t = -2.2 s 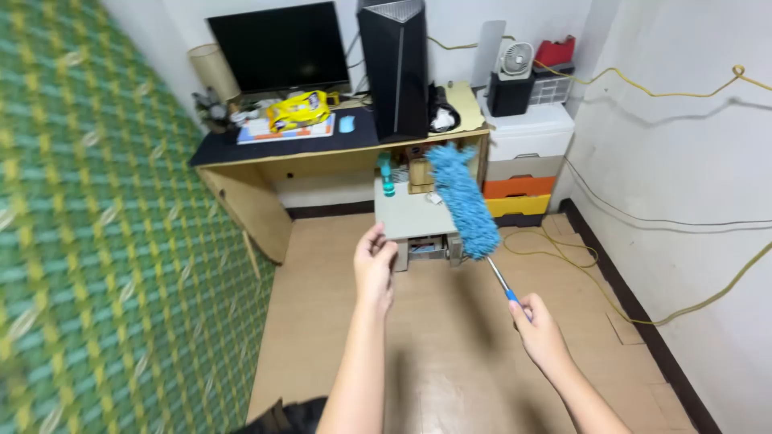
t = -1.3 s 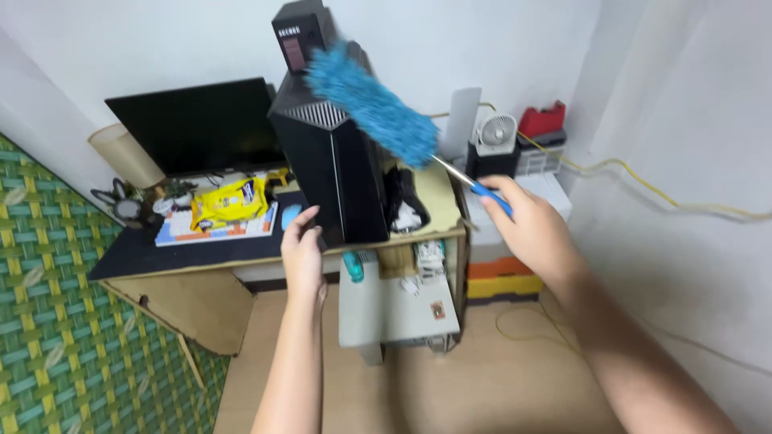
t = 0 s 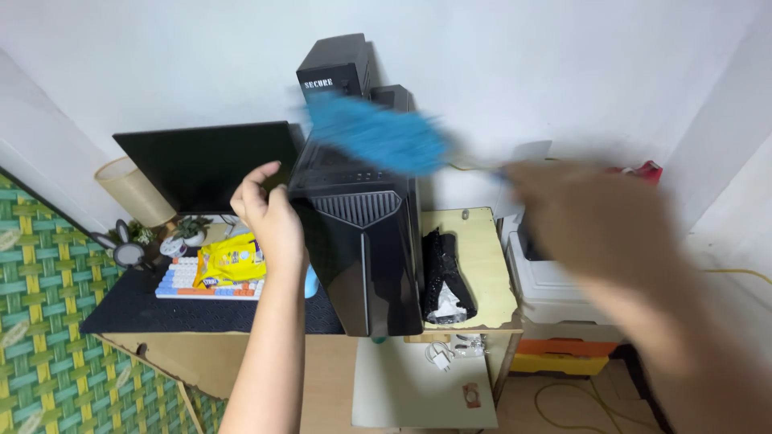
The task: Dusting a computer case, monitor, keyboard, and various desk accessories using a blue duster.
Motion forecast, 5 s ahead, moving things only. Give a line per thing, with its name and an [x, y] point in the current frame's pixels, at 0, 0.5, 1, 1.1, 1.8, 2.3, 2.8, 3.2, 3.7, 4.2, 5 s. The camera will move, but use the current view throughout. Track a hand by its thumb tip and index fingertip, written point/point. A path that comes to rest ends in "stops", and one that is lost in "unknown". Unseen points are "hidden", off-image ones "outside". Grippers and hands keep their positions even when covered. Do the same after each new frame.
blue fluffy duster: [388, 139] [382, 155] [418, 157] [447, 135] [377, 41] [333, 1] [332, 39] [356, 35] [362, 13] [297, 26] [347, 142]
left hand: [281, 189]/[277, 168] [296, 158]/[286, 141] [291, 159]/[279, 145] [291, 159]/[279, 145] [314, 104]/[277, 75] [277, 85]/[260, 64] [281, 81]/[261, 68] [286, 84]/[266, 73] [279, 87]/[261, 75] [242, 86]/[220, 76] [290, 57]/[255, 47]
right hand: [541, 184]/[521, 166] [543, 178]/[528, 164] [530, 212]/[524, 201] [540, 198]/[534, 189] [486, 95]/[482, 81] [432, 18]/[426, 9] [423, 44]/[420, 36] [440, 54]/[434, 51] [442, 21]/[434, 18] [401, 24]/[395, 21] [443, 138]/[432, 134]

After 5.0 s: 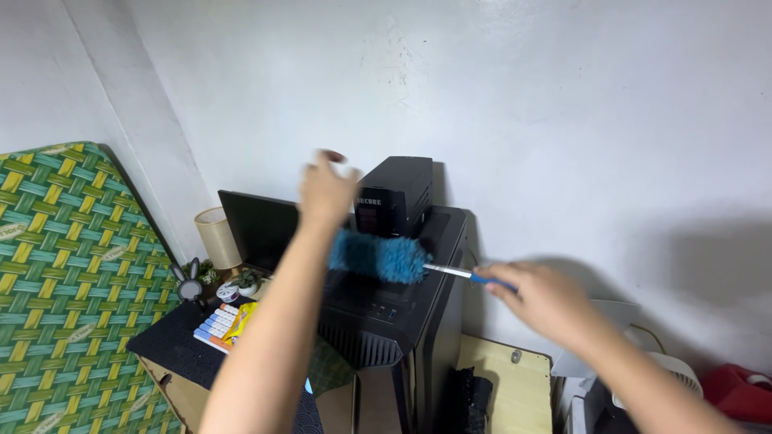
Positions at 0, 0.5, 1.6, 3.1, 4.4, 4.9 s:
blue fluffy duster: [388, 258] [377, 266] [339, 243] stops
small yellow device: hidden hidden hidden [279, 305] [326, 294] [337, 307]
left hand: [356, 174]/[331, 159] [410, 198]/[356, 151] [348, 272]/[326, 232] [234, 347]/[243, 327] [317, 306]/[328, 298] [327, 317]/[342, 301]
right hand: [484, 290]/[475, 279] [484, 315]/[469, 291] [382, 297]/[374, 255] [269, 323]/[294, 304] [355, 319]/[361, 310] [357, 316]/[364, 308]

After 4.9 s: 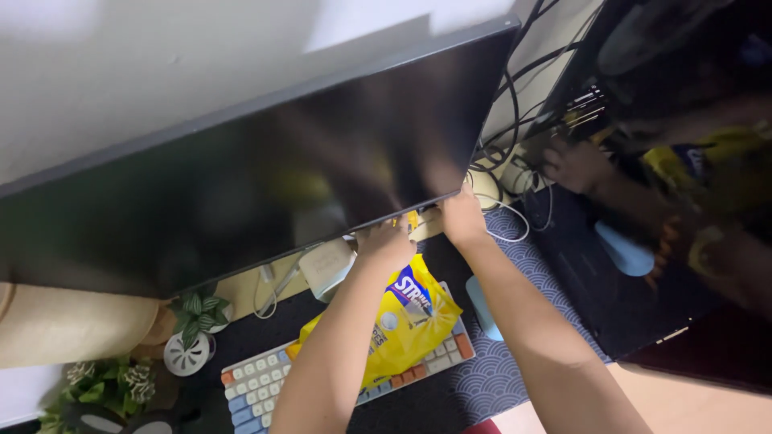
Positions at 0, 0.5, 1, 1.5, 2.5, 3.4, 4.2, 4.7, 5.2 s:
black charging cable: [434, 206] [429, 214] [424, 212] [447, 219] [474, 239] hidden hidden hidden hidden
left hand: [415, 241]/[401, 207] [418, 232]/[399, 197] [414, 226]/[402, 196] [405, 223]/[383, 189] [464, 262]/[470, 236] outside unknown
right hand: [438, 209]/[435, 192] [428, 225]/[426, 209] [425, 222]/[425, 209] [452, 224]/[448, 214] [479, 277]/[474, 250] outside outside outside outside

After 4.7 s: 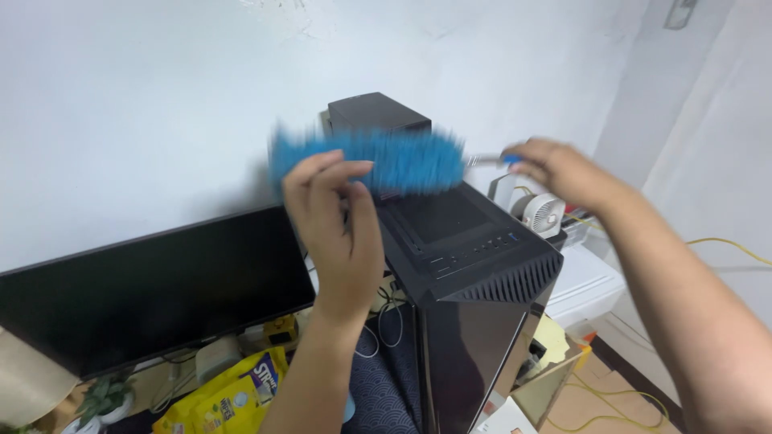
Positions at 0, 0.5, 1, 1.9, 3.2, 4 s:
blue fluffy duster: [388, 162] [351, 104] [367, 78] [468, 117] [387, 180] [436, 147]
black voltage regulator box: [376, 117] [376, 117] [376, 117] [370, 123] [295, 100] [342, 103]
left hand: [359, 183]/[368, 168] [321, 138]/[310, 128] [350, 139]/[325, 126] [408, 144]/[350, 113] [290, 88]/[220, 61] [349, 93]/[293, 67]
right hand: [511, 172]/[503, 158] [487, 82]/[472, 72] [487, 69]/[468, 65] [592, 117]/[579, 108] [516, 147]/[499, 139] [554, 156]/[541, 149]

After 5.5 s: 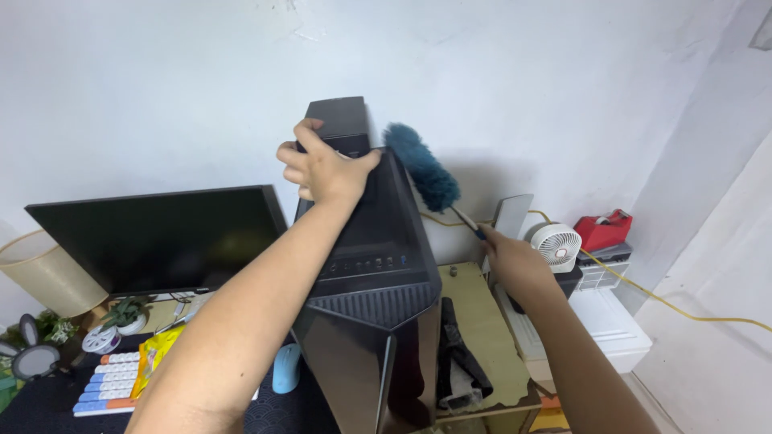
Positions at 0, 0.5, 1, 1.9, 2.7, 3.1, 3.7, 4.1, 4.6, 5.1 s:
blue fluffy duster: [427, 175] [499, 135] [297, 270] [397, 338] [241, 300] [255, 360] [188, 283] [247, 303] [263, 382] [247, 378]
black voltage regulator box: [338, 128] [351, 173] stops
left hand: [375, 157]/[312, 124] [300, 159]/[290, 142] [250, 252]/[257, 229] [253, 407]/[259, 384] [205, 405]/[216, 384] [190, 396]/[201, 361] [175, 381]/[192, 356] [173, 375]/[188, 352] [192, 401]/[208, 381] [204, 415]/[220, 397]
right hand: [486, 243]/[484, 227] [564, 269]/[570, 245] [437, 342]/[435, 311] outside/[510, 429] outside/[291, 395] outside/[283, 418] [217, 365]/[234, 332] [258, 401]/[271, 374] outside outside

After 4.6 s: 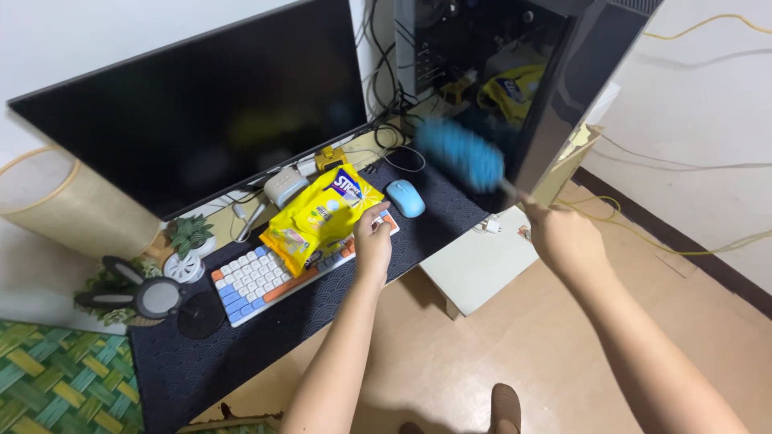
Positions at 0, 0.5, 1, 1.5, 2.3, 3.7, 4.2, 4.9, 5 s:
blue fluffy duster: [466, 157] [496, 122] [459, 127] [422, 43] outside [235, 175] [205, 139] [290, 126] [253, 128]
left hand: [388, 223]/[389, 203] [406, 227]/[409, 209] [382, 226]/[384, 204] [340, 213]/[350, 203] [273, 228]/[267, 210] [29, 249]/[15, 224] [44, 234]/[27, 216] [102, 187]/[98, 171] [116, 177]/[113, 162]
right hand: [535, 221]/[528, 203] [575, 226]/[564, 197] [533, 170]/[515, 150] [473, 142]/[471, 110] [362, 103]/[357, 72] [312, 134]/[304, 122] [314, 123]/[307, 111] [336, 54]/[325, 48] [314, 42]/[308, 36]

